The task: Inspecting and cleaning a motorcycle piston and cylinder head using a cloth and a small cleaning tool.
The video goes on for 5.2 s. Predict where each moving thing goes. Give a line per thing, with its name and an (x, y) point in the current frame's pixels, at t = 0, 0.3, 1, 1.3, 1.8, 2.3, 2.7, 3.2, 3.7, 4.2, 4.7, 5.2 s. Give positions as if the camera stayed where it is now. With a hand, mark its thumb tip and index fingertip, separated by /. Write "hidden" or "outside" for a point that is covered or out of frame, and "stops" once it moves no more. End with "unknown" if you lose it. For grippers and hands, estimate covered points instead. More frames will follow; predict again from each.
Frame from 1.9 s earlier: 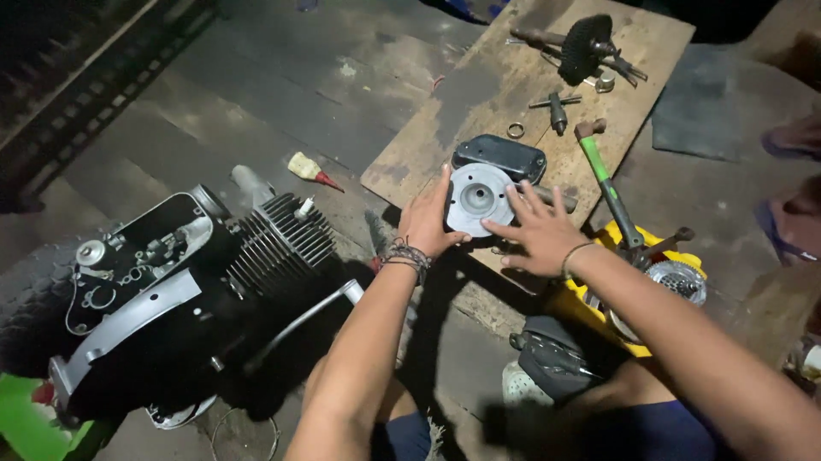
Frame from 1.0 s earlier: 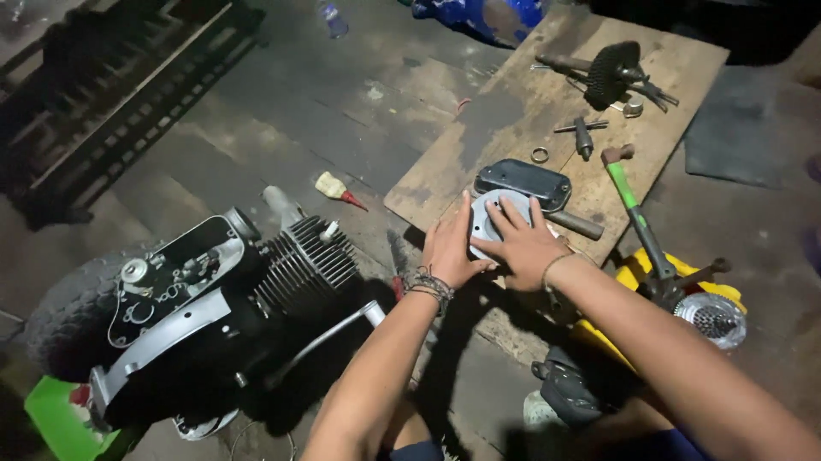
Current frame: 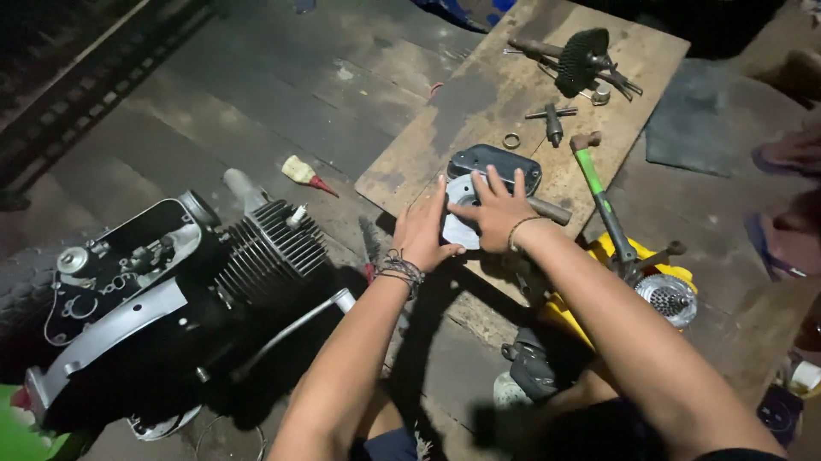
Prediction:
round silver cylinder head: (470, 213) (464, 213) (468, 213) (467, 212) (466, 212) (471, 211) (471, 218) (471, 227) (470, 242) (470, 275) (461, 273) (460, 253)
left hand: (463, 250)/(440, 175) (462, 249)/(437, 175) (463, 248)/(436, 178) (460, 249)/(434, 178) (464, 247)/(439, 177) (464, 247)/(438, 178) (461, 247)/(441, 181) (455, 244)/(431, 183) (445, 224)/(432, 210) (434, 232)/(430, 225) (399, 261)/(394, 240) (385, 235)/(381, 215)
right hand: (487, 236)/(455, 208) (481, 229)/(451, 204) (517, 272)/(480, 237) (485, 246)/(452, 217) (519, 269)/(490, 231) (520, 280)/(488, 243) (557, 232)/(521, 207) (544, 217)/(521, 202) (500, 218)/(506, 204) (483, 244)/(501, 216) (463, 251)/(477, 224) (464, 237)/(476, 215)

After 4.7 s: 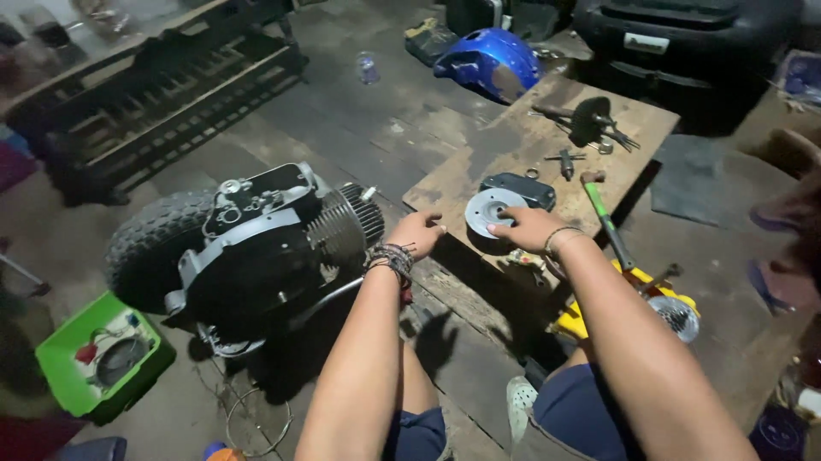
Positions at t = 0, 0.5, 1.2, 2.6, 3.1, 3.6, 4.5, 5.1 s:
left hand: (442, 229)/(437, 219) (431, 212)/(428, 202) (451, 207)/(451, 200) (441, 176)/(403, 144) (353, 180)/(308, 144) (358, 181)/(310, 148) (408, 188)/(366, 160) (469, 197)/(447, 188)
right hand: (492, 227)/(501, 217) (492, 221)/(501, 212) (552, 223)/(558, 218) (497, 202)/(513, 163) (435, 202)/(443, 151) (446, 200)/(455, 150) (454, 208)/(465, 156) (521, 209)/(534, 168)

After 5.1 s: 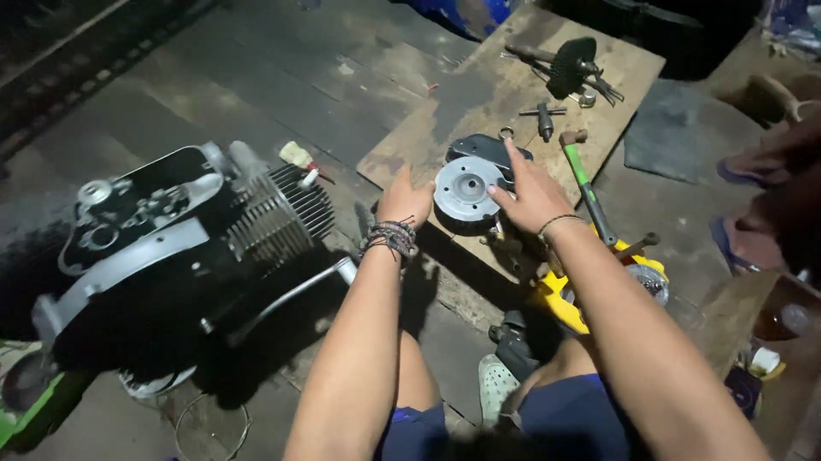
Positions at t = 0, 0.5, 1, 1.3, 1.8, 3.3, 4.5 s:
round silver cylinder head: (470, 190) (475, 175) (485, 167) (488, 172) (479, 172) (483, 172) (469, 181)
left hand: (433, 180)/(407, 165) (447, 200)/(422, 175) (468, 223)/(442, 171) (472, 229)/(446, 174) (473, 224)/(447, 170) (474, 226)/(452, 168) (471, 229)/(440, 170)
right hand: (493, 192)/(509, 140) (497, 209)/(509, 170) (496, 236)/(501, 196) (491, 246)/(492, 213) (482, 208)/(470, 181) (492, 235)/(463, 208) (482, 201)/(466, 160)

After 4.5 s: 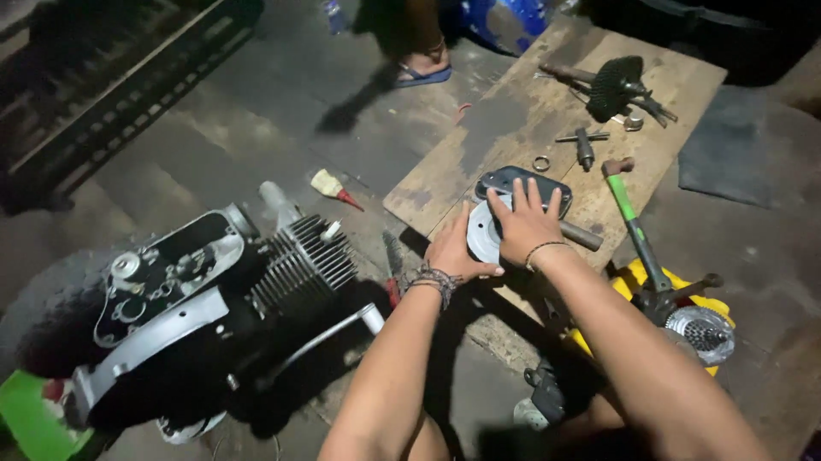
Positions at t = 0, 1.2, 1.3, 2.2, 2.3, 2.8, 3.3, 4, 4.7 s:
round silver cylinder head: (491, 230) hidden hidden hidden hidden hidden hidden (512, 229) (512, 229)
red and maroon cloth: hidden outside outside outside outside outside outside outside (474, 355)
left hand: (499, 269)/(465, 203) (197, 458)/(186, 425) outside (236, 453)/(231, 449) (237, 458)/(228, 457) outside outside outside (438, 278)/(433, 272)
right hand: (511, 236)/(493, 192) (202, 361)/(142, 320) (163, 398)/(114, 352) (273, 444)/(264, 409) (273, 446)/(264, 410) outside/(266, 427) outside/(263, 437) outside (491, 303)/(521, 299)

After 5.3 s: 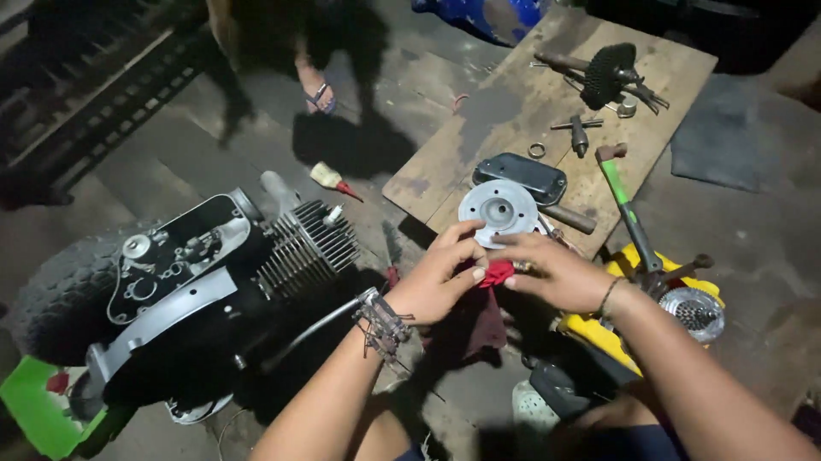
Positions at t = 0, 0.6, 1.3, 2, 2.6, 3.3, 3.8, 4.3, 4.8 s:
red and maroon cloth: (485, 301) (489, 267) (502, 287) (498, 282) (504, 289) (495, 281) (529, 237) (553, 265) (545, 281)
left hand: (484, 270)/(486, 268) (489, 266)/(486, 266) (479, 273)/(475, 269) (485, 264)/(484, 256) (491, 268)/(492, 259) (479, 241)/(481, 237) (515, 237)/(525, 242) (454, 236)/(447, 218) (481, 266)/(447, 231)
right hand: (508, 284)/(493, 263) (507, 257)/(502, 263) (535, 255)/(531, 265) (508, 271)/(513, 268) (505, 258)/(509, 268) (513, 254)/(508, 256) (525, 228)/(536, 192) (579, 206)/(602, 159) (562, 218)/(558, 195)

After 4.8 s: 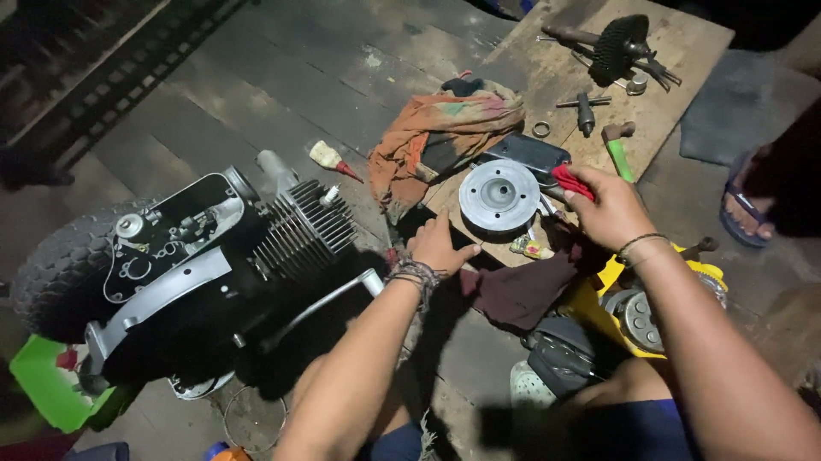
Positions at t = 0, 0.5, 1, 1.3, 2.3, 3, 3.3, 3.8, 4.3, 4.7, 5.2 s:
round silver cylinder head: (499, 197) (514, 194) (523, 180) (517, 181) (521, 190) (526, 192) (519, 191) stops
red and maroon cloth: (541, 262) (542, 271) (550, 267) (546, 269) (538, 278) (527, 287) stops
left hand: (477, 247)/(443, 210) (504, 234)/(447, 193) (519, 232)/(459, 183) (518, 232)/(465, 181) (518, 242)/(476, 177) (521, 242)/(479, 179) (520, 237)/(474, 177) (519, 241)/(472, 180) (519, 242)/(471, 185) stops
right hand: (562, 197)/(559, 173) (558, 210)/(552, 191) (555, 207)/(551, 188) (554, 208)/(549, 191) (545, 211)/(532, 199) (538, 216)/(529, 213) (535, 214)/(526, 207) (539, 210)/(529, 197) (537, 214)/(524, 204) (536, 214)/(525, 205) (524, 223)/(513, 214)

